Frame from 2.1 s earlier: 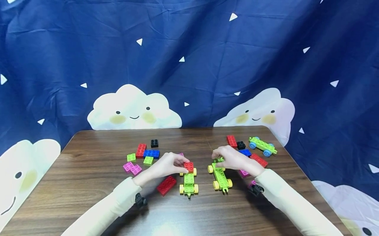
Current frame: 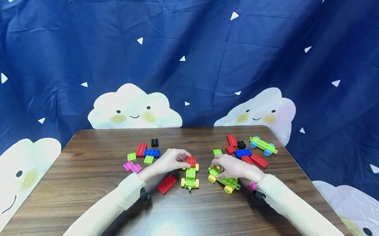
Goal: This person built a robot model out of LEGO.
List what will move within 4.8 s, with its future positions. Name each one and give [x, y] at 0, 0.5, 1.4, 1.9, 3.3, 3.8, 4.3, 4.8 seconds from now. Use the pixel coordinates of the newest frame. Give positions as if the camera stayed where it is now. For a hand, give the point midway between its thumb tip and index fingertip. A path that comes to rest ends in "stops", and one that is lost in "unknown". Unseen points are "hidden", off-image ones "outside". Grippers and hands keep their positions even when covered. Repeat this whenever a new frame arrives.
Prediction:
green toy car with yellow wheels and red top brick: [191, 175] [191, 174] [191, 171] [192, 168] [197, 161] [199, 158] [202, 155] [203, 155]
green car base with yellow wheels: [224, 180] [225, 177] [221, 178] [218, 182] [215, 188] [210, 189] [206, 187] [199, 185]
left hand: [195, 162] [195, 161] [196, 157] [196, 155] [201, 149] [202, 146] stops
right hand: [218, 173] [223, 175] [230, 175] [224, 175] [219, 179] [213, 179] [209, 178] [202, 176]

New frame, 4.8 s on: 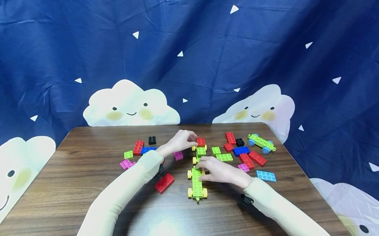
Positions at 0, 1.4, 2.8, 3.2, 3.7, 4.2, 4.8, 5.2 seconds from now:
pink square brick: [178, 155] [178, 155] [192, 172] stops
left hand: [201, 141] [183, 154] [197, 172] stops

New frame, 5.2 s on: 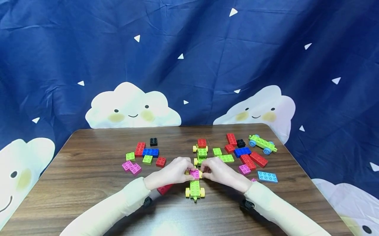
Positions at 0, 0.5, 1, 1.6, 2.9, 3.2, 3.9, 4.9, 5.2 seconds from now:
flat lime green rectangular plate: [226, 158] [226, 158] [226, 158] [226, 158] [225, 159] [225, 158] [226, 161] [211, 162] [205, 168]
right hand: [206, 174] [206, 173] [206, 173] [205, 173] [229, 157] [229, 159] [229, 161] [215, 163] [208, 168]

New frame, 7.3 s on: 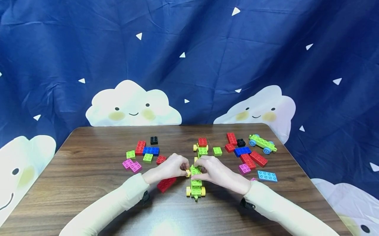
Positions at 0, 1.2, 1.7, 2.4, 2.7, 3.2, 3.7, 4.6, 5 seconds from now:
red square brick: [160, 159] [160, 159] [160, 159] [160, 159] [160, 159] [160, 159] [160, 159] [162, 160] [169, 161]
left hand: [192, 173] [192, 173] [192, 173] [192, 173] [192, 173] [187, 165] [170, 160] [168, 161] [176, 160]

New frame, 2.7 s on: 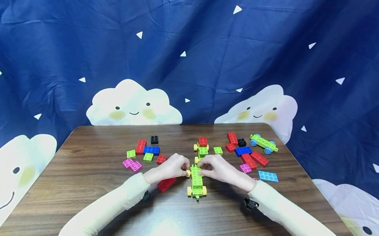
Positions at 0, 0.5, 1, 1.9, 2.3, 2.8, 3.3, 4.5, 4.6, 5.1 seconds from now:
red square brick: [161, 159] [161, 159] [161, 159] [162, 160] [169, 161] [179, 161] [189, 164] [196, 168] stops
left hand: [192, 173] [187, 165] [170, 159] [168, 160] [176, 160] [186, 161] [195, 164] [203, 170] stops

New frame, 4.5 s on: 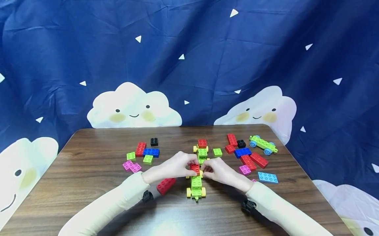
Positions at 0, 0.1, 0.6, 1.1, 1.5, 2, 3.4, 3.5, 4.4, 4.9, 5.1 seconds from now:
right hand: [206, 173] [206, 173] [206, 173] [206, 173] [207, 172] [206, 172] [206, 173] [206, 174] [205, 174] [222, 163] [234, 160]

